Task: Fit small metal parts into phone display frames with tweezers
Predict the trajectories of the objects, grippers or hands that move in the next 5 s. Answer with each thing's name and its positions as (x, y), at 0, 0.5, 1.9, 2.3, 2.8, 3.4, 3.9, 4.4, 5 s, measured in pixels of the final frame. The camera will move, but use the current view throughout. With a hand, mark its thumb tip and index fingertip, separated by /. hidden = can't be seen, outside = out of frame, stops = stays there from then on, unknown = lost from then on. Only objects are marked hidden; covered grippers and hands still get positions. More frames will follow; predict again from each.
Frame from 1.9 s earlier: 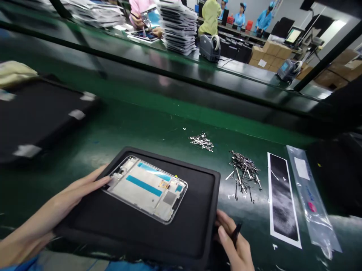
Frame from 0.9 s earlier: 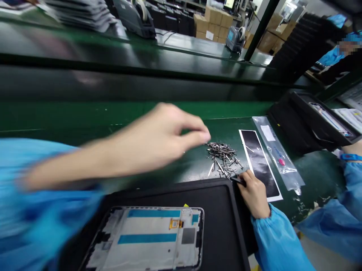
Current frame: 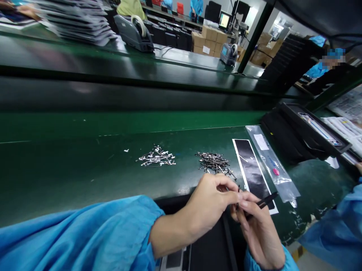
black tweezers: (261, 203) (293, 234) (302, 226) (300, 225) (306, 225) (301, 223) (308, 226) (311, 236) (314, 238)
thin metal strip: (239, 191) hidden hidden hidden hidden hidden hidden (263, 228) (265, 232)
left hand: (244, 195)/(242, 199) (250, 245)/(258, 232) (255, 234)/(259, 226) (256, 234)/(260, 227) (254, 240)/(261, 228) (255, 241)/(258, 227) (261, 237)/(266, 227) (259, 231)/(268, 232) (263, 236)/(272, 240)
right hand: (240, 198)/(236, 203) (286, 229)/(280, 226) (285, 216)/(285, 215) (283, 214)/(284, 215) (290, 216)/(289, 217) (284, 214)/(285, 215) (296, 219)/(295, 219) (293, 233)/(289, 229) (294, 235)/(292, 232)

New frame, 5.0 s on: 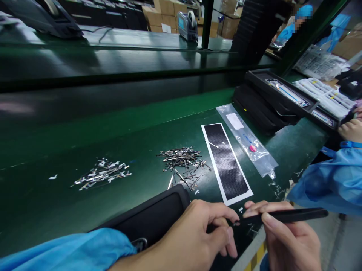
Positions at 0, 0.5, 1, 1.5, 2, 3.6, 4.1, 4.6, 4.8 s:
thin metal strip: (236, 224) (237, 225) (237, 225) (238, 226) (238, 225) (236, 224) (226, 239) (208, 267) outside
left hand: (233, 230)/(246, 228) (232, 234)/(246, 231) (234, 235)/(247, 234) (233, 232)/(246, 231) (231, 232)/(247, 232) (236, 228)/(241, 236) (234, 225)/(238, 236) (226, 233)/(237, 247) unknown

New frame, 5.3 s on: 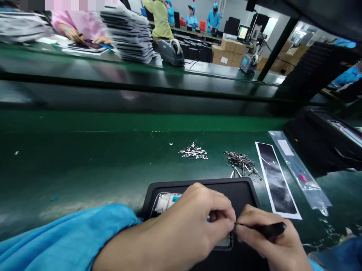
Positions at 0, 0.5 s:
black tweezers: (265, 229) (266, 216)
thin metal strip: (235, 224) (227, 207)
left hand: (230, 221)/(231, 239) (223, 205)/(224, 217)
right hand: (237, 226)/(236, 239) (236, 211)/(235, 218)

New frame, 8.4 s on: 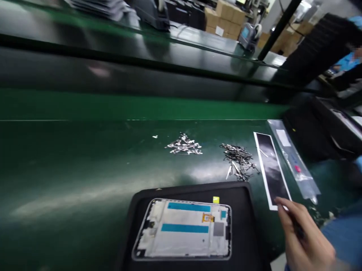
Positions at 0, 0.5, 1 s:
black tweezers: (294, 223) (260, 169) (288, 179)
right hand: (280, 215)/(276, 204) (254, 167)/(257, 171) (270, 174)/(267, 178)

